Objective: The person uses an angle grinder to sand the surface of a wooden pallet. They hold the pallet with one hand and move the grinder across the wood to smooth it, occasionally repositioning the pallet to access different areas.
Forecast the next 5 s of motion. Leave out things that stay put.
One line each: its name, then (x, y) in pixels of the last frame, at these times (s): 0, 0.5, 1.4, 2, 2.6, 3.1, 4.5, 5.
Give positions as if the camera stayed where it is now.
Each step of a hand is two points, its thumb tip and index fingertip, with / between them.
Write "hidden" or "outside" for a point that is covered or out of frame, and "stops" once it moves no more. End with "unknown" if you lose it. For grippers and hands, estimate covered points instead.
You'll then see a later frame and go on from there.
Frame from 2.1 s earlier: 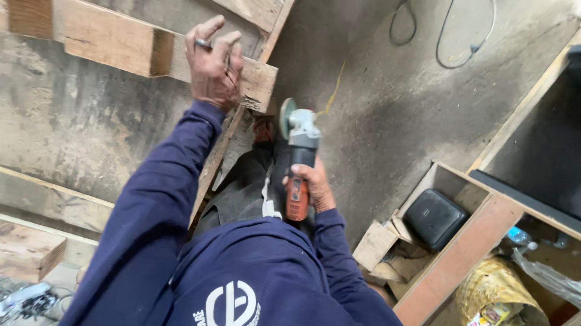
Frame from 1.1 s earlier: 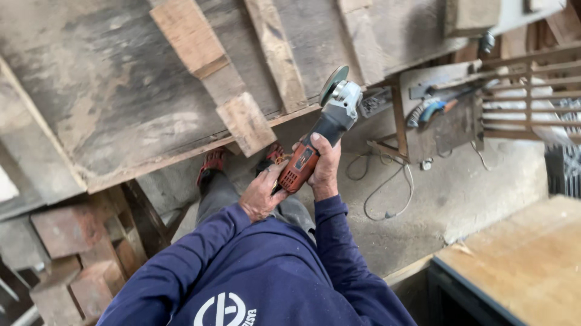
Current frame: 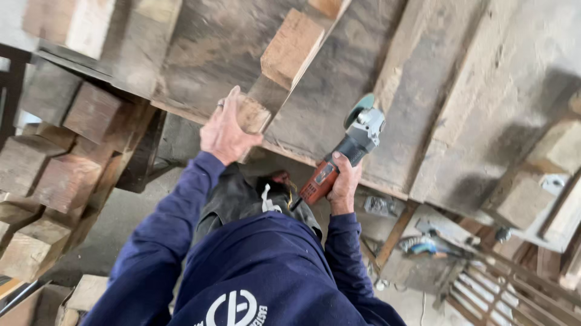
red and grey angle grinder: (345, 154) (290, 110) (266, 44) (223, 2) (228, 4) outside (482, 197) (497, 190)
pallet runner with reddish-brown blocks: (292, 50) (261, 21) outside outside outside outside stops
left hand: (261, 139)/(234, 86) (239, 95)/(211, 38) outside outside outside outside (509, 173)/(505, 168) outside
right hand: (338, 155)/(345, 148) (279, 107)/(294, 105) (255, 44)/(271, 41) (208, 1)/(226, 3) (214, 1)/(231, 6) outside/(227, 1) (478, 193)/(480, 192) (501, 184)/(492, 186)

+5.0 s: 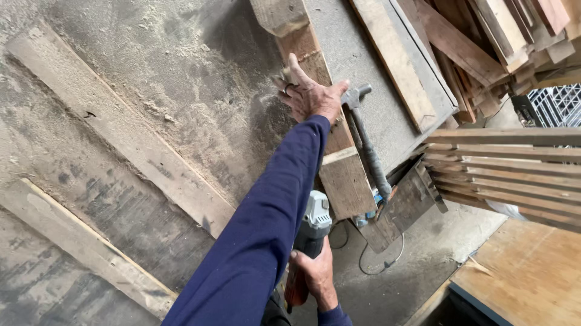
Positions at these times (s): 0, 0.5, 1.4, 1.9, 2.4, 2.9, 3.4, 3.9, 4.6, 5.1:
red and grey angle grinder: (307, 243) (271, 269) outside outside outside outside outside outside outside outside
pallet runner with three pale blocks: (313, 86) (185, 116) outside outside outside outside outside outside outside outside
left hand: (347, 85)/(289, 51) (193, 113)/(147, 90) outside outside outside outside outside outside outside outside
right hand: (296, 251)/(307, 225) (263, 294)/(269, 256) outside outside outside outside outside outside outside outside

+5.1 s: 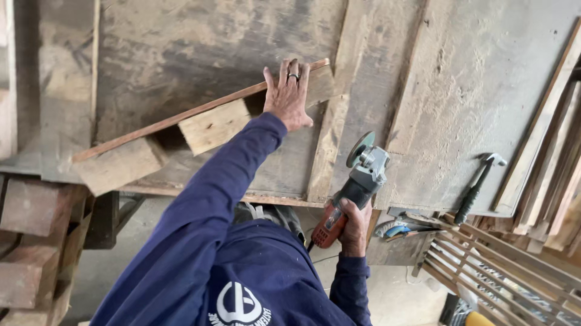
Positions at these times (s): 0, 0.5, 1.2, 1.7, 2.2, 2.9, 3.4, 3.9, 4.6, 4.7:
red and grey angle grinder: (351, 195) (356, 201) (371, 188) (346, 168) (305, 178) (268, 173) (317, 157) (327, 144) (339, 115) (337, 113)
left hand: (307, 123)/(300, 63) (303, 117)/(311, 69) (377, 255)/(382, 249) (416, 287)/(426, 282) (358, 316)/(376, 296) outside/(293, 320) (307, 188)/(298, 165) (344, 162)/(339, 144) (324, 187)/(319, 140) (322, 184)/(316, 139)
right hand: (345, 200)/(344, 190) (350, 208)/(349, 198) (359, 202)/(363, 182) (341, 182)/(341, 162) (294, 197)/(303, 174) (253, 191)/(268, 163) (306, 172)/(316, 147) (310, 179)/(327, 154) (326, 138)/(338, 119) (323, 135)/(334, 119)

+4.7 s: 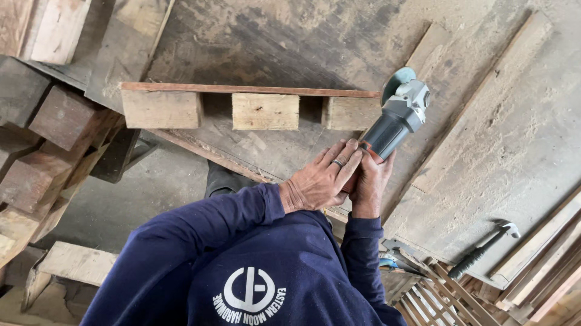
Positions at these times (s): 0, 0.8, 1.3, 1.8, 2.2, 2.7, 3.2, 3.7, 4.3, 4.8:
red and grey angle grinder: (386, 134) (272, 148) (251, 143) (289, 138) (302, 137) (298, 135) (335, 141) (383, 141) (363, 132) (398, 139)
left hand: (346, 196)/(358, 151) (284, 148)/(287, 141) (259, 136)/(267, 132) (300, 135)/(307, 134) (313, 137)/(319, 136) (308, 135)/(314, 131) (349, 144)/(350, 138) (399, 143)/(399, 141) (377, 136)/(377, 133) (414, 144)/(414, 142)
right hand: (364, 150)/(379, 138) (260, 185)/(280, 150) (245, 181)/(272, 129) (277, 171)/(304, 135) (289, 173)/(323, 133) (288, 167)/(317, 122) (327, 173)/(356, 133) (363, 167)/(398, 139) (356, 162)/(384, 126) (383, 166)/(414, 138)

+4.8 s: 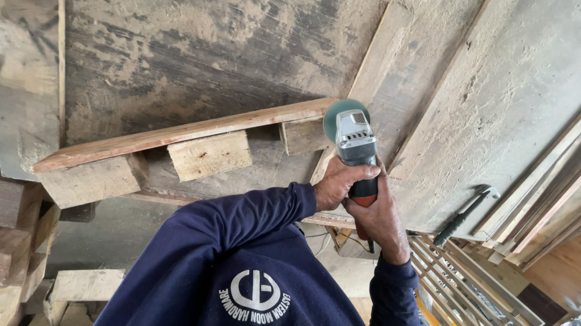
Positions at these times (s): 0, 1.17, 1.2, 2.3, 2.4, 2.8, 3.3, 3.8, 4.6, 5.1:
red and grey angle grinder: (358, 163) (372, 160) (373, 160) (291, 175) (298, 174) (309, 178) (352, 177) (331, 192) (353, 189) (359, 188)
left hand: (374, 170)/(376, 164) (387, 165)/(389, 160) (389, 165)/(390, 160) (305, 178)/(308, 166) (314, 177)/(318, 167) (322, 183)/(327, 174) (369, 182)/(370, 174) (349, 193)/(348, 186) (372, 194)/(370, 190) (377, 194)/(375, 190)
right hand: (345, 198)/(375, 158) (355, 193)/(386, 157) (355, 193)/(386, 158) (292, 211)/(314, 162) (291, 207)/(318, 159) (298, 217)/(326, 171) (337, 209)/(374, 167) (323, 227)/(351, 181) (338, 224)/(362, 193) (345, 222)/(366, 193)

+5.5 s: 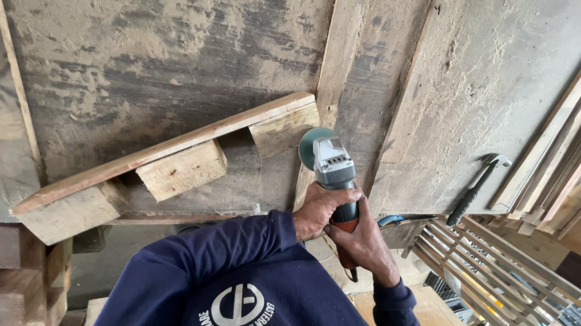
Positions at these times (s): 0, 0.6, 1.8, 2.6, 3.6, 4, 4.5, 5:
red and grey angle grinder: (338, 188) (345, 188) (317, 190) (318, 175) (308, 172) (338, 158) (302, 200) (295, 193)
left hand: (357, 193)/(356, 187) (363, 189)/(362, 181) (330, 192)/(330, 177) (333, 181)/(334, 165) (320, 174)/(324, 162) (355, 161)/(359, 153) (314, 197)/(316, 185) (310, 201)/(314, 190)
right hand: (328, 225)/(350, 187) (347, 224)/(360, 176) (321, 224)/(338, 171) (324, 212)/(340, 160) (312, 209)/(328, 155) (330, 199)/(356, 149) (307, 235)/(318, 178) (302, 234)/(311, 188)

